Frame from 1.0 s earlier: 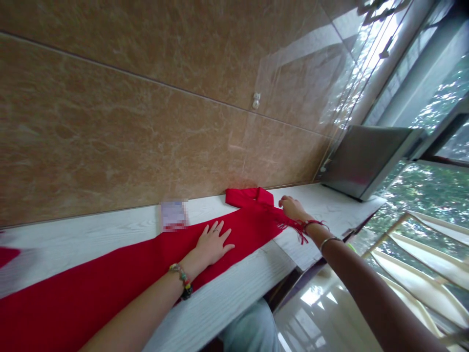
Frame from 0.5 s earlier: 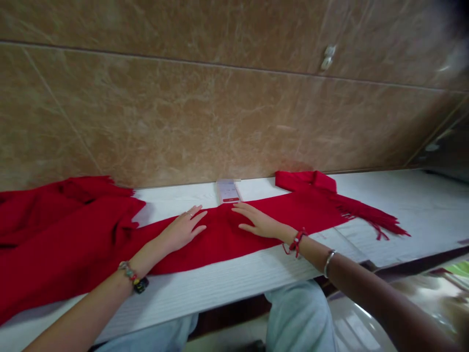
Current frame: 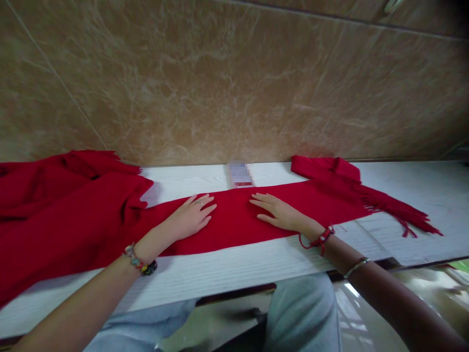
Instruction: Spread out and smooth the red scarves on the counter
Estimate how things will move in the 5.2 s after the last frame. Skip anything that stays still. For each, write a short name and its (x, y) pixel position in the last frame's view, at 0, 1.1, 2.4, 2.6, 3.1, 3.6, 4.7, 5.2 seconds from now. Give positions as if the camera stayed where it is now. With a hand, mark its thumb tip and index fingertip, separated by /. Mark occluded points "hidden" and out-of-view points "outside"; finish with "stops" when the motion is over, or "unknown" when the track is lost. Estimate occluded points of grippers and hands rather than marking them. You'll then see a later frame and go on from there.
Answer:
long red fringed scarf: (220, 220) (205, 209) (198, 213) (198, 213) (198, 234) (207, 233) (212, 214) (221, 209)
left hand: (211, 218)/(216, 209) (208, 231)/(213, 223) (127, 225)/(146, 213) (83, 221)/(107, 207) outside/(59, 226) (194, 237)/(201, 218) (251, 220)/(254, 204) (264, 220)/(266, 205)
right hand: (258, 217)/(248, 203) (226, 229)/(222, 226) (233, 219)/(230, 217) (236, 217)/(232, 216) (232, 262)/(215, 254) (245, 229)/(234, 214) (315, 182)/(308, 179) (342, 169)/(338, 170)

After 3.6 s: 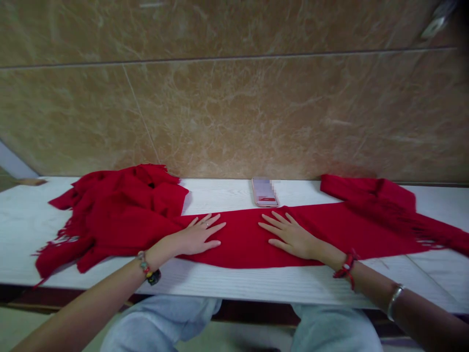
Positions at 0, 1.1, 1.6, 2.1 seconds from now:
long red fringed scarf: (233, 239) (238, 222) (247, 219) (237, 220)
left hand: (222, 240)/(229, 224) (276, 234)/(280, 218) (290, 236)/(293, 221) unknown
right hand: (270, 241)/(259, 225) (354, 203)/(346, 199) (392, 191)/(386, 191) (406, 184)/(399, 188)

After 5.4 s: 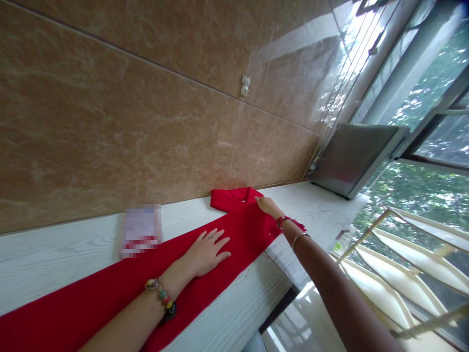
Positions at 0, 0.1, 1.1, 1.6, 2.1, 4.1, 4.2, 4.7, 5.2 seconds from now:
long red fringed scarf: (117, 293) (115, 292) (116, 293) (116, 293) (117, 293) outside outside outside outside
right hand: (254, 199)/(258, 203) (263, 193)/(263, 199) (259, 197)/(258, 195) stops

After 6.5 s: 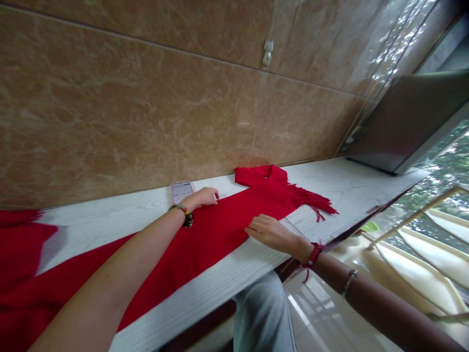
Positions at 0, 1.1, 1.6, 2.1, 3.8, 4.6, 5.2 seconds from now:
long red fringed scarf: (172, 256) (197, 217) (192, 220) (188, 225) (172, 242) (193, 255) (225, 233)
left hand: (215, 204)/(219, 201) (273, 176)/(277, 172) (289, 219)/(283, 205) (277, 217)/(276, 214) unknown
right hand: (249, 232)/(249, 233) (305, 200)/(296, 195) (304, 200)/(293, 194) unknown

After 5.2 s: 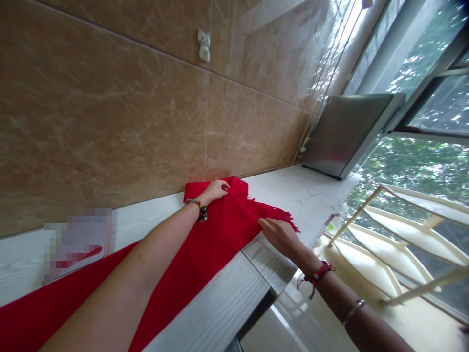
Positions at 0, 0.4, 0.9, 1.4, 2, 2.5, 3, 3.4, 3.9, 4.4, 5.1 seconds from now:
long red fringed scarf: (158, 293) (137, 306) (117, 315) (95, 343) outside outside outside outside outside outside outside
left hand: (227, 193)/(230, 190) (218, 206)/(213, 204) (212, 221)/(211, 218) (202, 232)/(199, 227) outside/(68, 315) outside (149, 328)/(161, 283) (142, 315)/(149, 274) outside unknown
right hand: (266, 227)/(262, 231) (260, 224)/(256, 223) (268, 240)/(261, 231) (239, 252)/(231, 237) (196, 263)/(193, 242) (196, 267)/(192, 245) (211, 276)/(205, 253) (178, 256)/(177, 237) (132, 268)/(134, 241) outside outside

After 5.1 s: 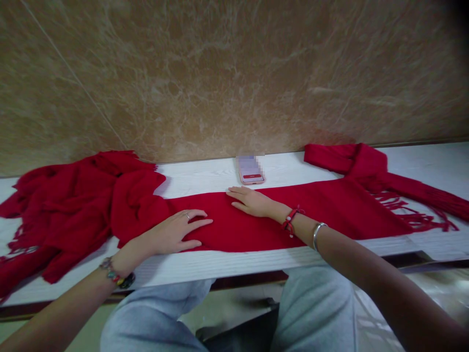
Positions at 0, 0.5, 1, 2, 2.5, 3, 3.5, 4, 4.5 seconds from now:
long red fringed scarf: (218, 222) (216, 222) (222, 221) (219, 207) (225, 201) (228, 200) (232, 201) (232, 200) (231, 203)
left hand: (200, 243)/(212, 222) (206, 210)/(214, 207) (202, 217)/(214, 216) (223, 224)/(243, 223) (236, 225)/(237, 225) (235, 219)/(236, 217) (235, 219)/(234, 218) (236, 217)/(236, 219) (234, 220)/(233, 222)
right hand: (233, 205)/(226, 194) (241, 225)/(232, 212) (254, 229)/(239, 207) (271, 233)/(264, 234) (272, 235)/(264, 220) (287, 227)/(280, 220) (302, 226)/(296, 224) (273, 233)/(272, 219) (267, 223)/(267, 225)

